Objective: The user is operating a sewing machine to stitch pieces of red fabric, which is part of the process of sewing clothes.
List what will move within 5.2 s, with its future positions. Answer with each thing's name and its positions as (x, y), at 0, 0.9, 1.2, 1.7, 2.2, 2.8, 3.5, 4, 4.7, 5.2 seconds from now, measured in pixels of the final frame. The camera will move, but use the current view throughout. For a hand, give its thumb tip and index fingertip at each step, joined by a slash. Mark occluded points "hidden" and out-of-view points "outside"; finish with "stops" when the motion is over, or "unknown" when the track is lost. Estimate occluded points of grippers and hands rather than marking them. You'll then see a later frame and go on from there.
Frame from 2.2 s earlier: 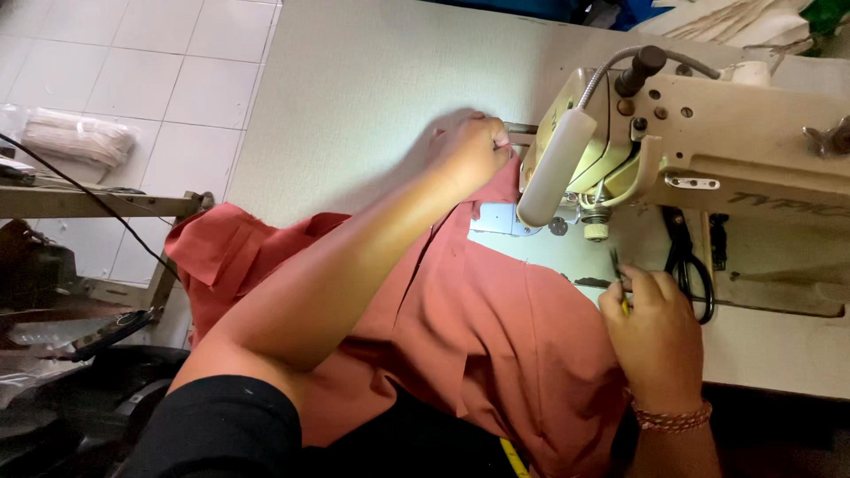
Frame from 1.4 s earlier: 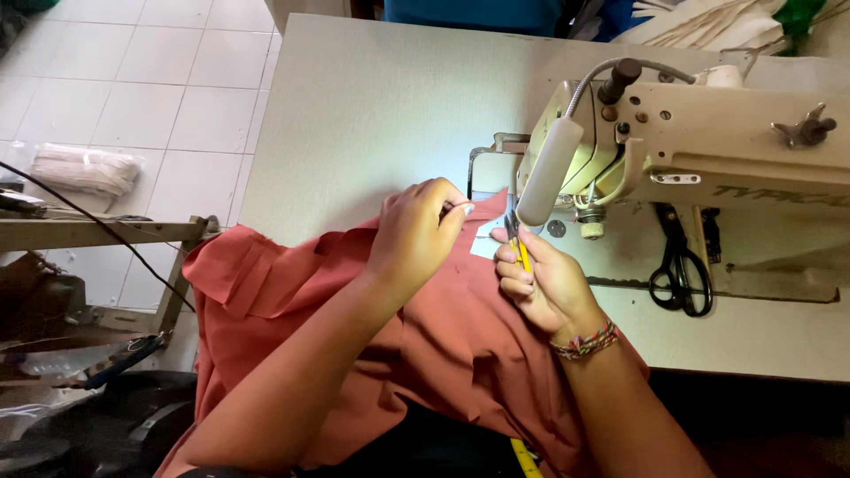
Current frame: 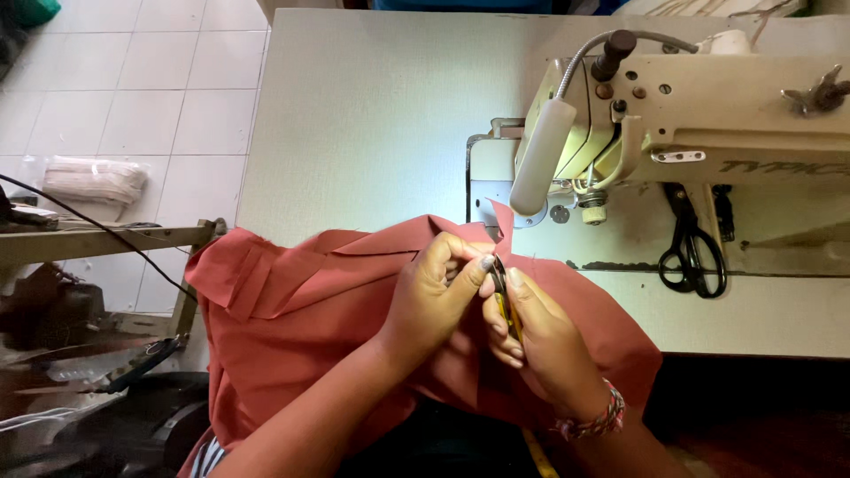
red fabric garment: (359, 319) (417, 324) (393, 334) (383, 332) (391, 353) (381, 321) (356, 315) (375, 329) (379, 328) (369, 320)
yellow thread snips: (503, 300) (617, 243) (633, 254) stops
left hand: (483, 263)/(478, 266) (334, 366)/(335, 377) (235, 254)/(236, 232) (169, 237)/(173, 237) (83, 246)/(89, 247) (157, 185)/(161, 188) (473, 303)/(481, 279) (495, 318)/(501, 279) (498, 326)/(499, 290) (505, 291)/(497, 279)
right hand: (508, 276)/(480, 296) (608, 246)/(618, 223) (496, 287)/(488, 260) (590, 368)/(571, 336) outside (547, 332)/(534, 326) (531, 297)/(524, 274) (507, 306)/(516, 283) (514, 308)/(514, 312) (517, 327)/(513, 323)

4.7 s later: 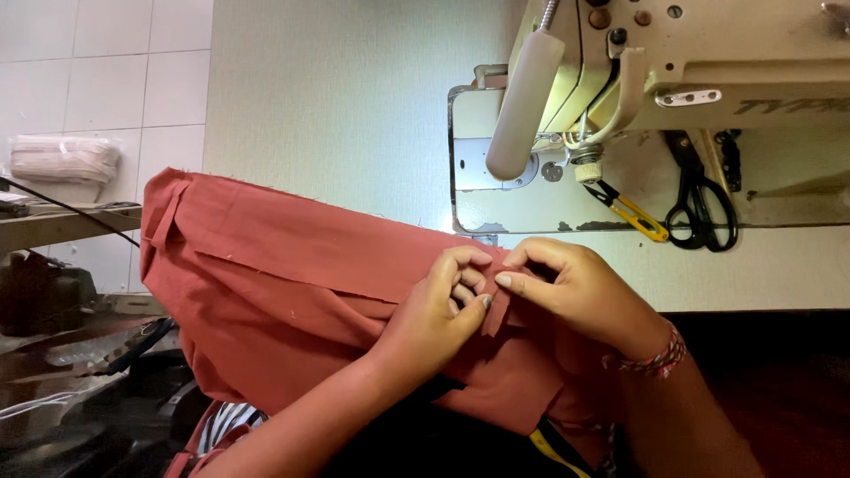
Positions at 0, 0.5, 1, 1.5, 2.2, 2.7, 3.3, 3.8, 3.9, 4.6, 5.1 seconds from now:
red fabric garment: (359, 308) (348, 299) (339, 295) (334, 283) (334, 283) (335, 285) (346, 298) stops
left hand: (485, 299)/(485, 261) (492, 261)/(483, 247) (504, 246)/(490, 255) (499, 251)/(482, 261) (502, 265)/(484, 280) (508, 278)/(491, 282) (503, 282)/(490, 290) (499, 284)/(488, 294) (500, 283)/(489, 293) (499, 288)/(490, 295) (498, 292)/(487, 300)
right hand: (501, 280)/(501, 284) (505, 298)/(501, 295) (506, 306)/(501, 302) (500, 303)/(497, 295) (518, 288)/(515, 282) (524, 284)/(525, 271) (518, 294)/(527, 282) (520, 296)/(530, 288) (519, 294)/(533, 291) (516, 296)/(534, 299) (513, 299)/(524, 297)

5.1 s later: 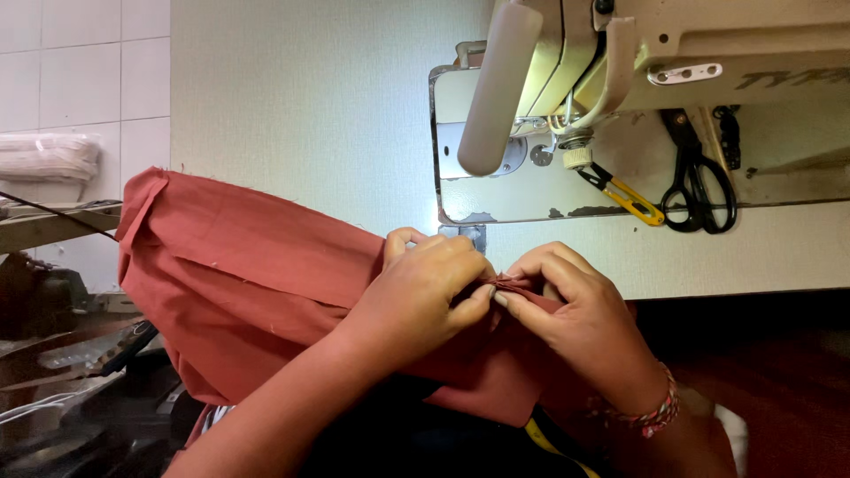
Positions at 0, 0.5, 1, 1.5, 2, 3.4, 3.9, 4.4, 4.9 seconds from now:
red fabric garment: (329, 300) (327, 302) (307, 293) (316, 294) (308, 284) stops
left hand: (485, 287)/(475, 296) (486, 291)/(480, 289) (473, 290)/(464, 296) (458, 264)/(460, 270) (475, 257)/(449, 278) (467, 272)/(445, 284) (472, 275)/(467, 289) (471, 275)/(471, 288) (465, 276)/(470, 285)
right hand: (502, 293)/(514, 291) (502, 300)/(510, 303) (500, 302)/(491, 285) (492, 274)/(506, 275) (495, 279)/(485, 272) (502, 291)/(492, 286) (506, 284)/(492, 280) (503, 288)/(495, 279) (499, 287)/(491, 279)

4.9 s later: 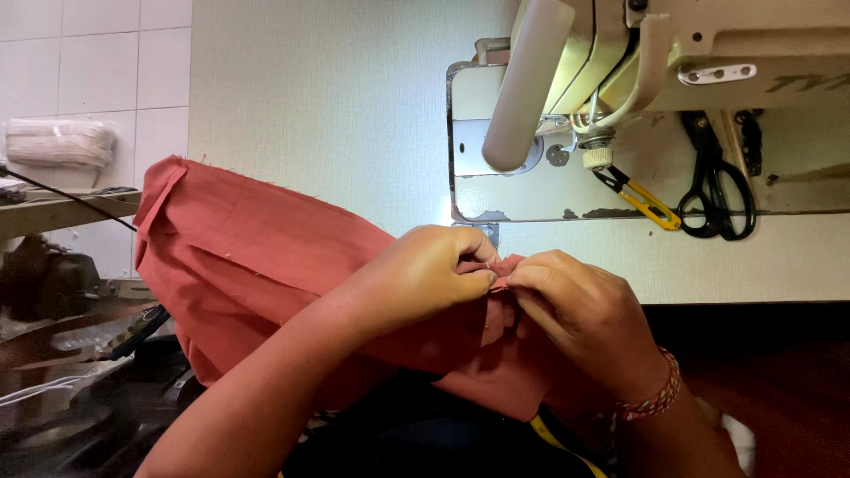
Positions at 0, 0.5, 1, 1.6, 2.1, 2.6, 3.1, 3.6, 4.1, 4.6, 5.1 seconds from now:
red fabric garment: (321, 279) (323, 281) (333, 291) (277, 330) (368, 404) (341, 342) (315, 366) (317, 359) (333, 352) (411, 329) (360, 370)
left hand: (480, 275)/(485, 285) (486, 277)/(490, 291) (502, 286)/(489, 293) (506, 429)/(521, 415) outside (310, 244)/(312, 256) (326, 283)/(313, 286) (317, 273)/(302, 277) (300, 283)/(294, 282) (393, 274)/(389, 276) (415, 287)/(422, 267)
right hand: (515, 287)/(507, 279) (518, 287)/(510, 281) (523, 290)/(525, 285) outside/(569, 463) outside (618, 298)/(609, 286) (369, 334)/(373, 329) (383, 403)/(411, 399) (430, 340)/(441, 332) (695, 328)/(709, 330) (442, 290)/(444, 284)

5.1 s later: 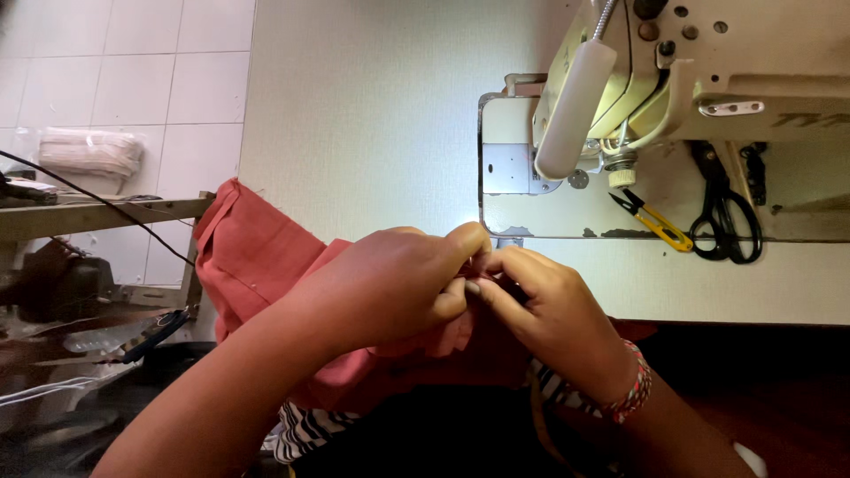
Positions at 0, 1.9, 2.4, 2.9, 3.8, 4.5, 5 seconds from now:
red fabric garment: (398, 358) (420, 188) (404, 147) stops
right hand: (476, 288)/(477, 284) (518, 210)/(529, 225) (541, 234)/(550, 219) (537, 234)/(547, 216) (550, 240)/(547, 239) (547, 244)/(544, 234) (544, 240)/(543, 225)

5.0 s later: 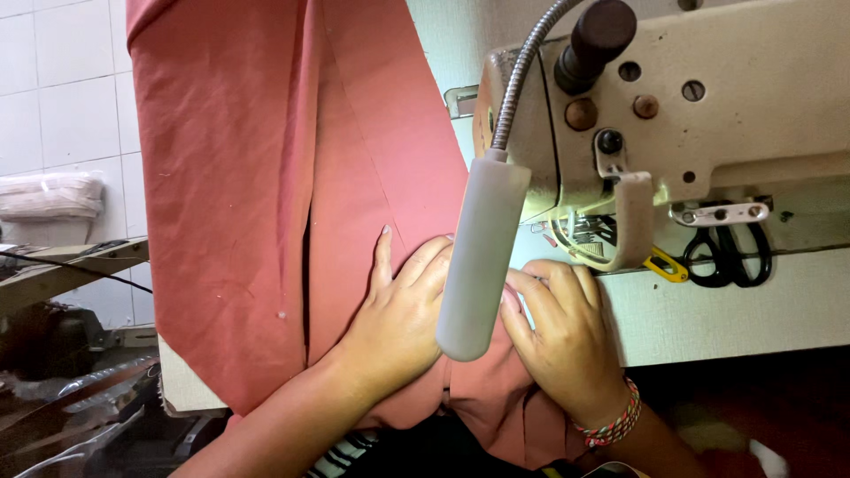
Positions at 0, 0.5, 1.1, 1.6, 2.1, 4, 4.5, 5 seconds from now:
left hand: (466, 305)/(478, 266) (458, 302)/(472, 277) (463, 301)/(472, 290) (462, 304)/(479, 290) (464, 315)/(469, 289) (460, 256)/(489, 226) (459, 254)/(488, 231) (464, 255)/(494, 212)
right hand: (509, 292)/(506, 276) (509, 289)/(500, 272) (505, 291)/(504, 270) (505, 291)/(506, 271) (512, 290)/(501, 256) unknown

